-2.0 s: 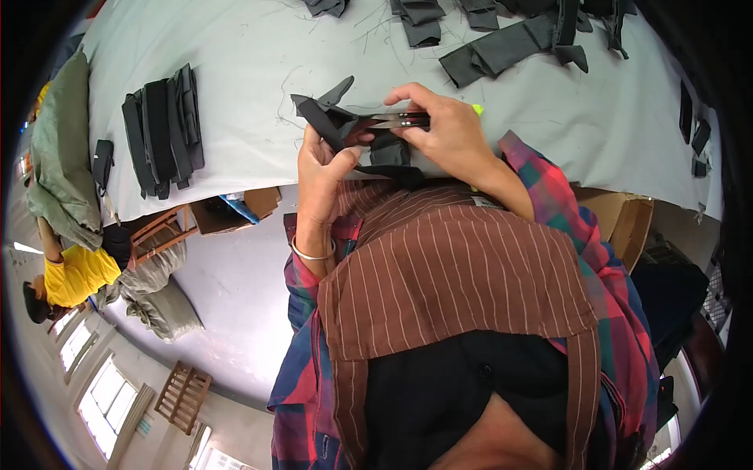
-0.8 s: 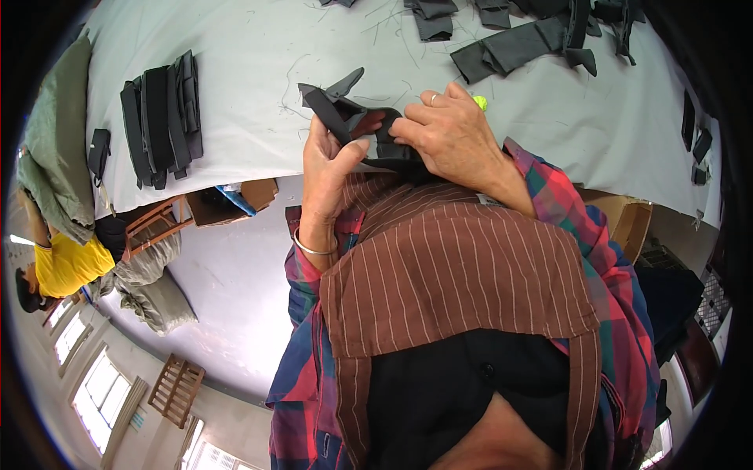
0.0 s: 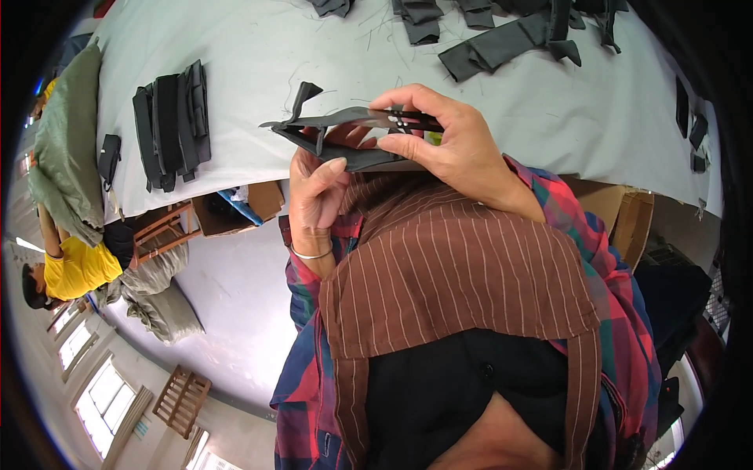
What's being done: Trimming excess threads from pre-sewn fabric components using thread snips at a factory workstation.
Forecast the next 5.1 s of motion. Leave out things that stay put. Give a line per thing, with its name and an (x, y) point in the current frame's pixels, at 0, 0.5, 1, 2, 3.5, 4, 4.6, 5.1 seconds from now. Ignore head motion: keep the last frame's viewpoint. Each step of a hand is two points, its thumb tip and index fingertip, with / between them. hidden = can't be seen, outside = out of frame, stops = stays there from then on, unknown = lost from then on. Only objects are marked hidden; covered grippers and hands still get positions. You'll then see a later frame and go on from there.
thread snips with neon green cord: (406, 122) (401, 137) (401, 137) (406, 139) (438, 96) (428, 100) (437, 106) (437, 104)
dark gray sewn fabric strip: (335, 129) (327, 126) (329, 126) (364, 145) (412, 116) (397, 120) (401, 121) (403, 121)
left hand: (338, 159)/(333, 113) (352, 152)/(319, 118) (359, 149)/(322, 121) (356, 130)/(364, 117) (417, 133)/(403, 95) (407, 132)/(384, 105) (408, 115)/(377, 104) (410, 112)/(380, 102)
right hand: (390, 137)/(382, 114) (398, 145)/(394, 127) (403, 145)/(401, 128) (393, 154)/(382, 132) (433, 103)/(425, 81) (416, 107)/(410, 83) (450, 111)/(439, 95) (455, 108)/(453, 102)

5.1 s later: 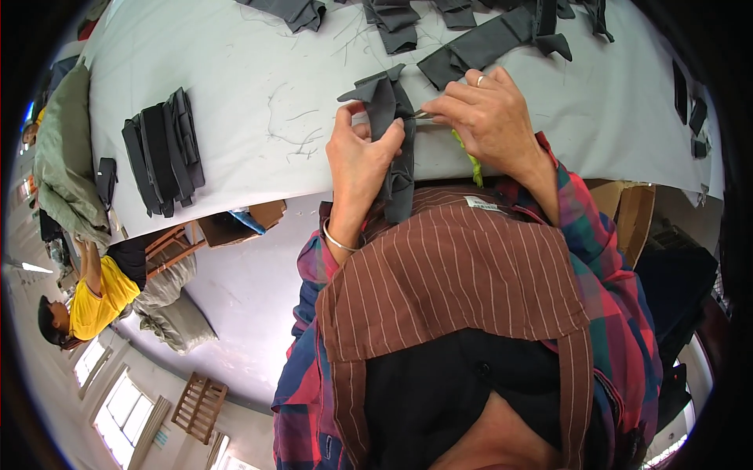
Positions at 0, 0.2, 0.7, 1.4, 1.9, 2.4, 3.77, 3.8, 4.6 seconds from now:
thread snips with neon green cord: (426, 114) (427, 115) (428, 116) (427, 113) hidden hidden hidden hidden (402, 153)
dark gray sewn fabric strip: (393, 132) (394, 131) (396, 132) (395, 133) (387, 126) (386, 128) (388, 129) (387, 129) (361, 144)
left hand: (399, 123)/(368, 113) (400, 123)/(368, 112) (401, 121)/(368, 112) (399, 123)/(367, 114) (390, 117)/(367, 113) (388, 112)/(369, 111) (394, 113)/(368, 108) (394, 113)/(368, 108) (356, 122)/(341, 105)
right hand: (445, 116)/(442, 111) (446, 114)/(442, 111) (442, 116)/(441, 111) (438, 112)/(439, 105) (425, 121)/(417, 116) (432, 118)/(414, 110) (425, 114)/(413, 106) (425, 114)/(413, 106) (394, 169)/(402, 167)

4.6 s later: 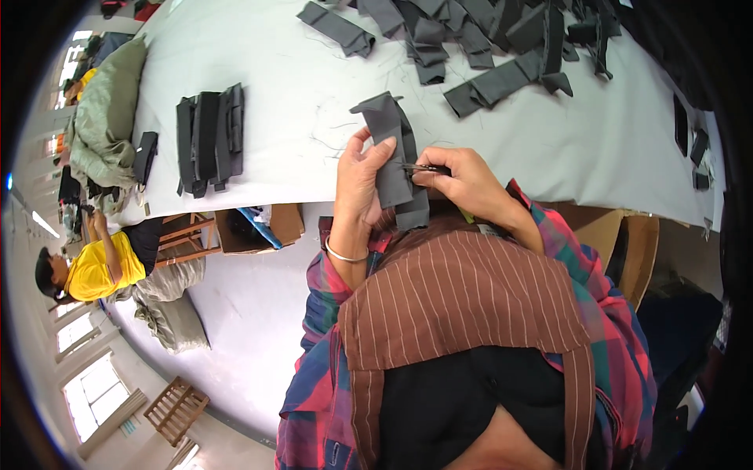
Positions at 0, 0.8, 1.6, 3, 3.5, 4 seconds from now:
thread snips with neon green cord: (427, 169) (412, 211) (421, 213) (408, 157) (433, 207) (417, 208)
dark gray sewn fabric strip: (393, 159) (378, 168) (401, 181) (382, 197) (392, 204) (372, 189)
left hand: (392, 137)/(380, 124) (398, 218)/(404, 208) (407, 236)/(413, 225) (383, 234)/(381, 221) (384, 228)/(387, 212) (365, 214)/(367, 199)
right hand: (420, 182)/(426, 182) (405, 215)/(407, 203) (411, 238)/(399, 205) (390, 175)/(392, 185) (417, 214)/(409, 197) (395, 227)/(395, 214)

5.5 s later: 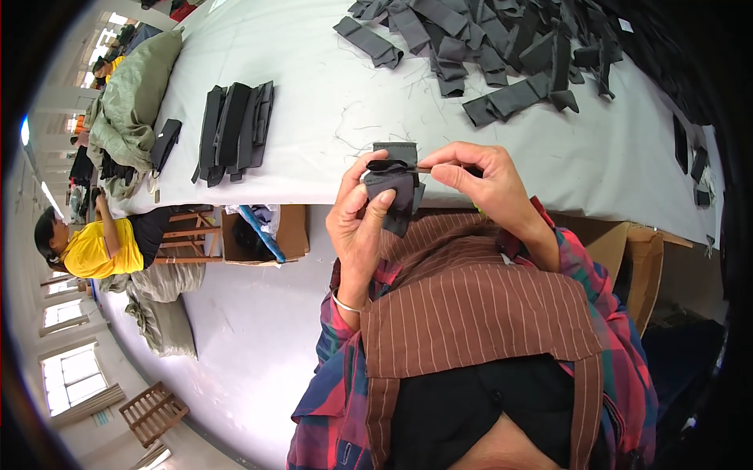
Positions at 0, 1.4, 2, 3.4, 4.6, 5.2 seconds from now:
thread snips with neon green cord: (441, 170) (471, 125) (540, 50) (478, 157) (490, 151) (561, 109)
dark gray sewn fabric strip: (394, 183) (225, 107) (215, 90) (225, 104) (232, 117) hidden
left hand: (394, 192)/(393, 188) (236, 114)/(231, 104) (146, 43)/(147, 37) (245, 123)/(225, 110) (270, 137)/(255, 111) (493, 171)/(504, 163)
right hand: (435, 171)/(426, 168) (474, 123)/(464, 124) (545, 39)/(526, 35) (484, 160)/(473, 159) (498, 151)/(483, 153) (568, 117)/(555, 113)

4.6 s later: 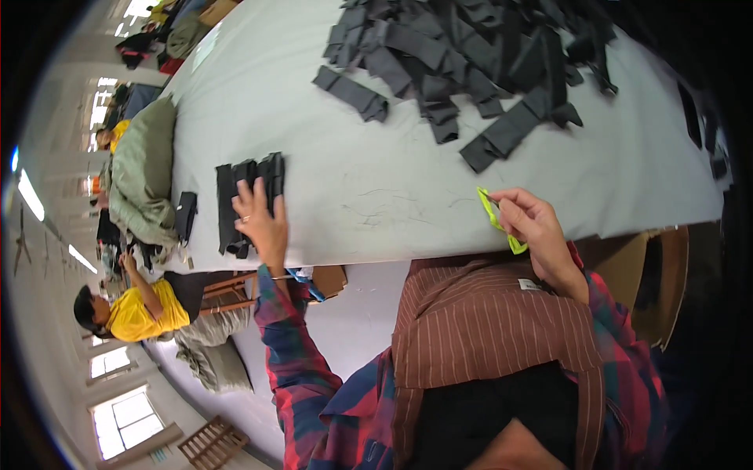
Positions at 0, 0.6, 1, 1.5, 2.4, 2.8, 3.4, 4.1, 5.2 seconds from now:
thread snips with neon green cord: (493, 202) (564, 138) (565, 168) (555, 177) (453, 209) (468, 206) (485, 157) (475, 185) (456, 194)
dark gray sewn fabric strip: (506, 132) (506, 132) (529, 112) (498, 211) (445, 223) (430, 225) (453, 234) (379, 186) (395, 193)
left hand: (282, 203)/(261, 181) (500, 216)/(510, 205) (515, 145)/(513, 115) (491, 221)/(508, 197) (448, 227)/(457, 215) (424, 226)/(443, 220) (438, 243)/(463, 242) (421, 208)/(410, 170) (409, 217)/(413, 209)
right hand: (501, 203)/(487, 203) (572, 148)/(558, 142) (571, 176)/(561, 166) (543, 176)/(542, 166) (454, 212)/(450, 200) (467, 213)/(465, 199) (471, 174)/(470, 160) (451, 197)/(454, 202) (447, 204)/(444, 186)

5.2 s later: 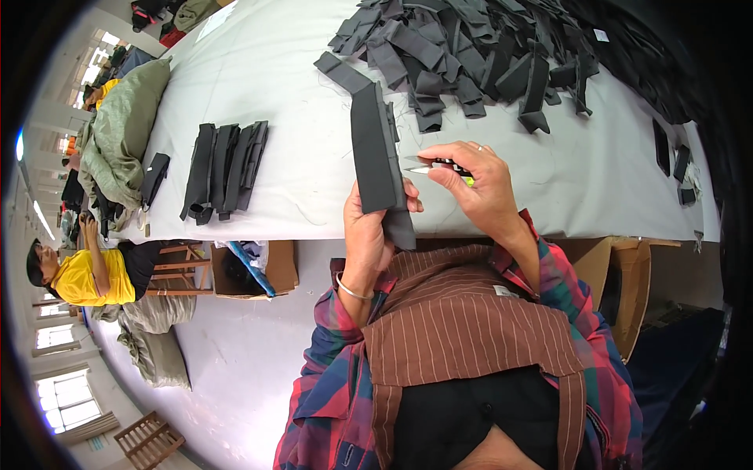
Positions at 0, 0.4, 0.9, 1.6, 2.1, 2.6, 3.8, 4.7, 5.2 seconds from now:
thread snips with neon green cord: (438, 166) (436, 162) (429, 164) (454, 143) (423, 197) (429, 196) (443, 188) (449, 187) (428, 193)
dark gray sewn fabric strip: (380, 159) (384, 161) (385, 162) (389, 162) (375, 164) (381, 166) (412, 197) (410, 208) (386, 175)
left hand: (389, 185)/(394, 178) (394, 187)/(397, 181) (397, 190)/(399, 184) (396, 188)/(406, 183) (396, 192)/(393, 179) (401, 195)/(400, 179) (399, 198)/(402, 187) (407, 213)/(405, 207) (395, 210)/(395, 203)
right hand: (429, 174)/(427, 158) (430, 171)/(429, 155) (427, 173)/(427, 158) (442, 155)/(444, 145) (415, 207)/(416, 196) (418, 212)/(417, 189) (445, 197)/(443, 178) (442, 207)/(438, 192) (416, 205)/(416, 199)

